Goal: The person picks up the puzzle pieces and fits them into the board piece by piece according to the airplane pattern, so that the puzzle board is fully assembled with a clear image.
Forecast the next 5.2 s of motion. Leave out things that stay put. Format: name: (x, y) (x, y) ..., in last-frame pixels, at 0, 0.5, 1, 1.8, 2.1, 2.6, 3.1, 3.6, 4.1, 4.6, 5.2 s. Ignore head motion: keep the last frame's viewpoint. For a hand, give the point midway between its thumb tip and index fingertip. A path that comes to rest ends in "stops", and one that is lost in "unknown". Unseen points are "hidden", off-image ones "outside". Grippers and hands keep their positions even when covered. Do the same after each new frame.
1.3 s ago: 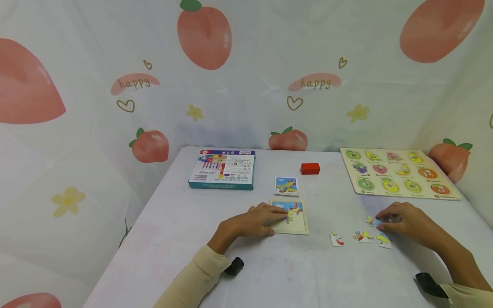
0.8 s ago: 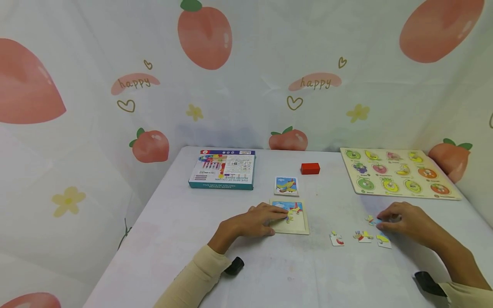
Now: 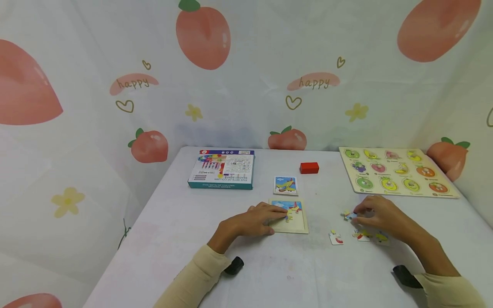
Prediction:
blue and yellow puzzle piece: (350, 216) (322, 214) (303, 215) (297, 216) stops
right hand: (351, 220) (323, 218) (304, 220) (297, 220) (297, 219) (297, 219) (297, 218) (320, 227) (337, 242) stops

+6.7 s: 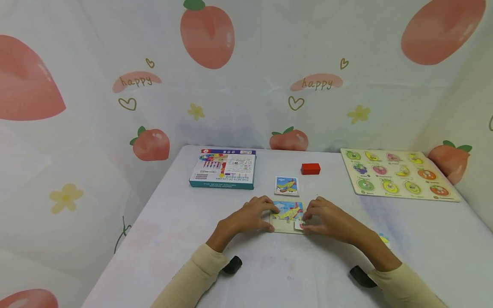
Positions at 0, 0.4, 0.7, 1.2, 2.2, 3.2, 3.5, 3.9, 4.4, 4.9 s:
white and red puzzle piece: (300, 225) (287, 223) (282, 222) (280, 223) (278, 223) (278, 224) stops
right hand: (301, 229) (287, 227) (281, 227) (280, 228) (278, 227) (280, 226) (281, 226) (299, 224) (336, 230) (357, 239)

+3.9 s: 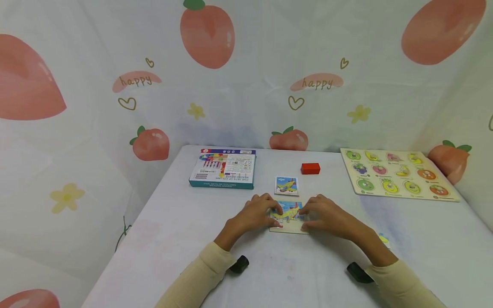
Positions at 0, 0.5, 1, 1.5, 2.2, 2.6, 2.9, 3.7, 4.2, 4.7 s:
white, yellow and red puzzle piece: (365, 237) (364, 237) (363, 237) (363, 237) (363, 236) (357, 232) (343, 228) (307, 222) (291, 222) (287, 222)
right hand: (299, 224) (335, 230) (357, 238) (364, 241) (365, 242) (359, 239) (346, 234) (307, 226) (293, 227) (289, 229)

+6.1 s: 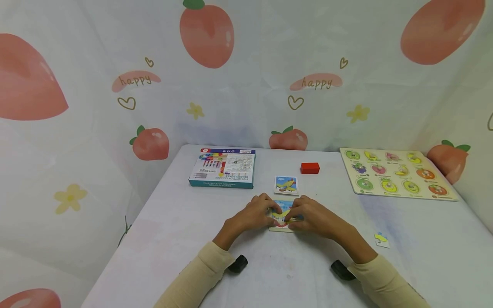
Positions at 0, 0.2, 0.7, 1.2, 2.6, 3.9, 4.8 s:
white and yellow puzzle piece: (382, 240) (382, 240) (382, 240) hidden (382, 240) (363, 231) (307, 222)
right hand: (286, 228) (287, 227) (289, 226) (307, 224) (384, 243) (363, 238) (307, 228)

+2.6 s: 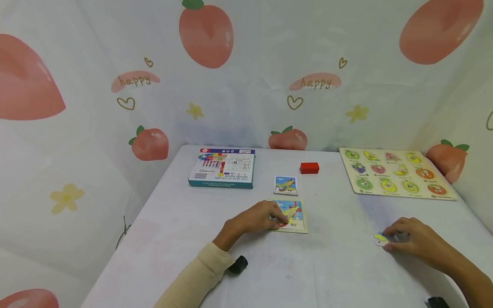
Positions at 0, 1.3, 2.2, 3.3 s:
white and yellow puzzle piece: (381, 240) (362, 231) (307, 222) (299, 224)
right hand: (384, 243) (363, 237) (307, 227) (299, 228)

